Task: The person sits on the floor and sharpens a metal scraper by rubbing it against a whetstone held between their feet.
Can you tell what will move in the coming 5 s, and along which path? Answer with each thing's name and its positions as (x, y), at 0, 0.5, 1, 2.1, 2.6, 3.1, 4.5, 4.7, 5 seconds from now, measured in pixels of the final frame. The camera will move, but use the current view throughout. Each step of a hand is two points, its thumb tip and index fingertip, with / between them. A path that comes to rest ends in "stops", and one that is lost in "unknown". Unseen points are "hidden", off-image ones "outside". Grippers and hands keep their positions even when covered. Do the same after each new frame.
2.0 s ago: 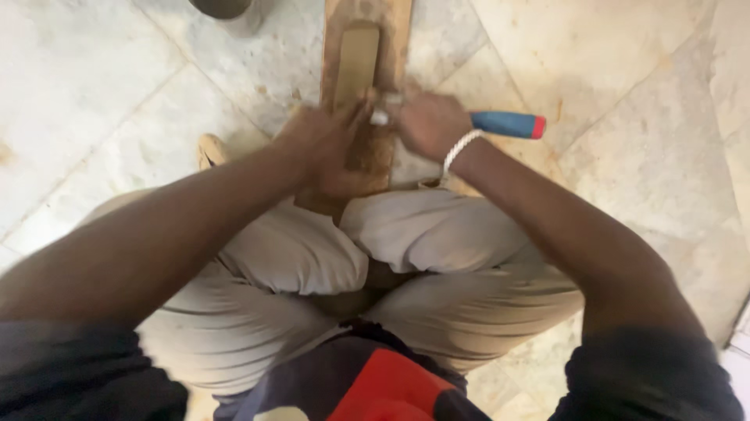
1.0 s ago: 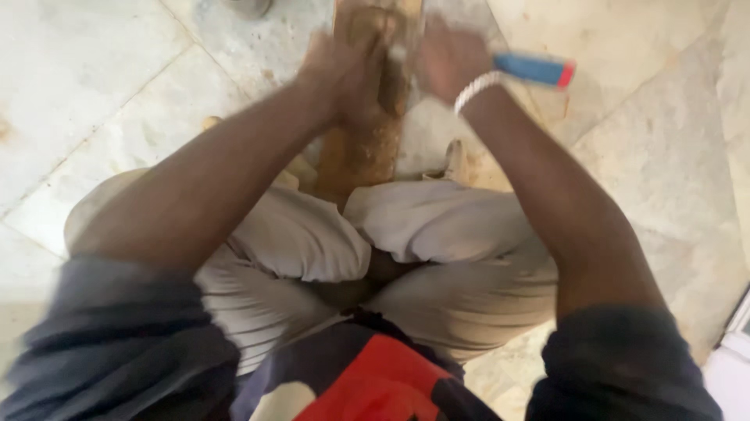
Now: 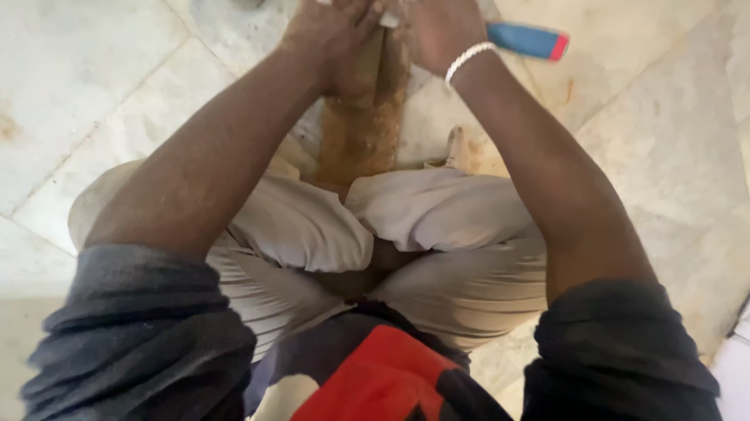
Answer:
metal scraper with blue and red handle: (464, 29) (464, 54) (456, 83) (456, 17) (462, 30) (463, 85) (463, 102) (475, 36) (474, 54)
left hand: (373, 95)/(379, 8) (366, 114)/(370, 31) (365, 139)/(377, 44) unknown
right hand: (403, 37)/(418, 30) (410, 61)/(415, 48) (396, 89)/(403, 71) (394, 28)/(401, 20) (397, 37)/(403, 29) (412, 67)/(413, 53) (405, 118)/(387, 90) (397, 37)/(414, 36) (413, 62)/(412, 56)

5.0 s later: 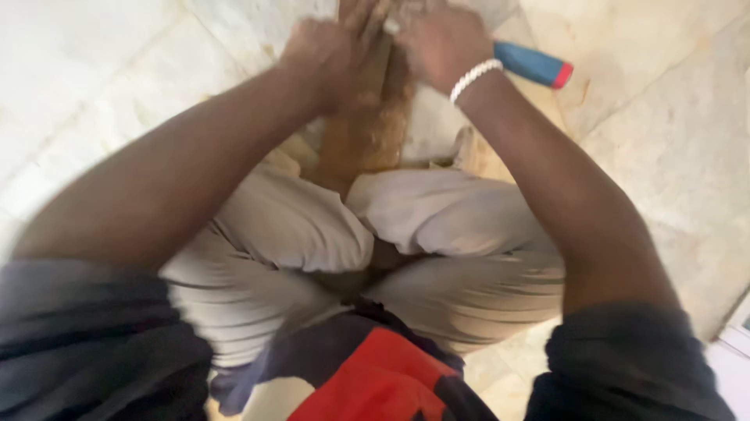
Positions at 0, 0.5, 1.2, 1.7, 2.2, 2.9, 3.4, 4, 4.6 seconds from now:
metal scraper with blue and red handle: (471, 47) (473, 23) (473, 77) (472, 29) (470, 37) (470, 49) (478, 45) (462, 148) (445, 102)
left hand: (378, 110)/(373, 14) (370, 91)/(373, 11) (377, 131)/(372, 44) (388, 108)/(370, 32) (386, 91)/(377, 18) (388, 125)/(372, 56) unknown
right hand: (408, 51)/(407, 46) (403, 30)/(419, 22) (413, 80)/(395, 63) (410, 46)/(411, 41) (409, 45)/(413, 33) (408, 57)/(416, 50) (412, 47)/(417, 36) (404, 146)/(393, 120) (395, 99)/(401, 67)

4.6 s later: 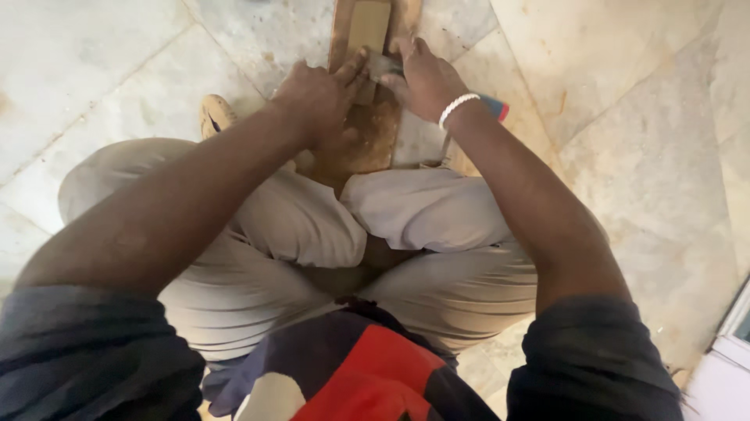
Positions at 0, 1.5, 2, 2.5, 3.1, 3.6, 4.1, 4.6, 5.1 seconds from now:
metal scraper with blue and red handle: (434, 87) (445, 36) (438, 36) (426, 30) outside outside (478, 67) (473, 109) (447, 90)
left hand: (351, 141)/(358, 71) (352, 125)/(366, 65) (353, 119)/(359, 46) outside outside outside outside (353, 68)/(350, 32) (378, 137)/(383, 78)
right hand: (389, 83)/(397, 55) (416, 56)/(388, 32) (413, 52)/(392, 36) (381, 23)/outside outside outside (426, 67)/(424, 29) (428, 110)/(406, 71) (422, 105)/(398, 61)

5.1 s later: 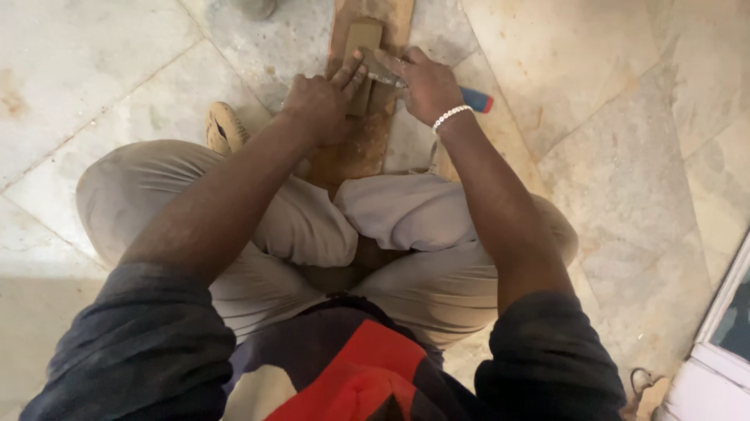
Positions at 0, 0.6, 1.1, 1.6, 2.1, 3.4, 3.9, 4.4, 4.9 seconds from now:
metal scraper with blue and red handle: (424, 82) (423, 109) (448, 97) (454, 96) (451, 95) (447, 92) (434, 135) (434, 106) (404, 71)
left hand: (355, 127)/(361, 68) (356, 120)/(357, 98) (372, 138)/(380, 73) (382, 147)/(380, 73) (379, 142)/(380, 73) (381, 133)/(376, 64) (377, 135)/(368, 103) (363, 33)/outside (394, 15)/(386, 30)
right hand: (401, 95)/(376, 51) (403, 113)/(379, 81) (406, 102)/(384, 61) (409, 103)/(405, 81) (413, 95)/(392, 64) (398, 86)/(401, 74) (389, 125)/(387, 112) (436, 51)/(410, 62) (418, 41)/(388, 51)

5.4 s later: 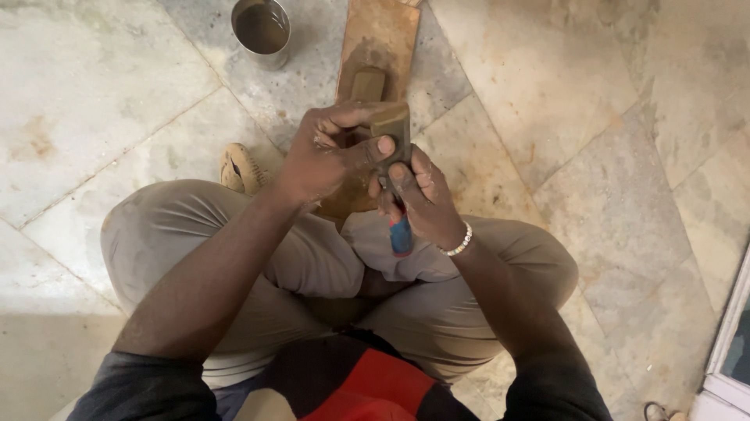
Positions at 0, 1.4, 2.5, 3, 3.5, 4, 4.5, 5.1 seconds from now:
metal scraper with blue and red handle: (396, 181) (398, 182) (399, 185) (398, 184) (397, 186) (397, 184) (397, 184) (421, 171)
left hand: (390, 144)/(403, 114) (393, 158)/(401, 110) (376, 123)/(369, 128) (390, 150)/(400, 124) (392, 152)/(398, 117) (391, 150)/(399, 118) (391, 149)/(394, 120) (406, 169)/(411, 109)
right hand: (399, 166)/(380, 155) (400, 170)/(381, 162) (399, 170)/(385, 167) (398, 172)/(382, 165) (400, 174)/(382, 166) (397, 173)/(382, 168) (396, 174)/(381, 166) (427, 156)/(413, 157)

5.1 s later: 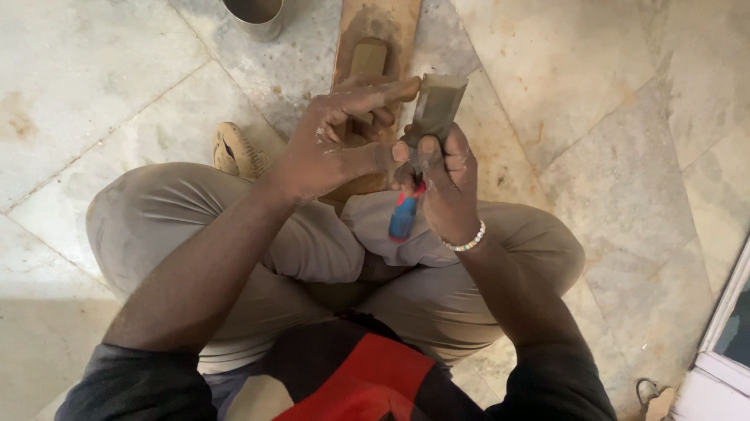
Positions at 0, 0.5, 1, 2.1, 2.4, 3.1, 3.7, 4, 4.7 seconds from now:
metal scraper with blue and red handle: (422, 158) (414, 164) (411, 166) (404, 172) (400, 173) (398, 172) (384, 170) (391, 172) (398, 174)
left hand: (406, 157)/(412, 90) (407, 166)/(415, 107) (402, 148)/(401, 97) (373, 107)/(372, 107) (383, 108)/(380, 107) (376, 112)/(375, 103) (387, 111)/(376, 115) (383, 109)/(378, 111) (382, 130)/(387, 90)
right hand: (428, 142)/(413, 142) (415, 152)/(404, 147) (414, 152)/(400, 148) (400, 158)/(390, 154) (394, 160)/(384, 155) (392, 162)/(381, 153) (375, 171)/(369, 162) (381, 169)/(375, 162) (388, 166)/(382, 160)

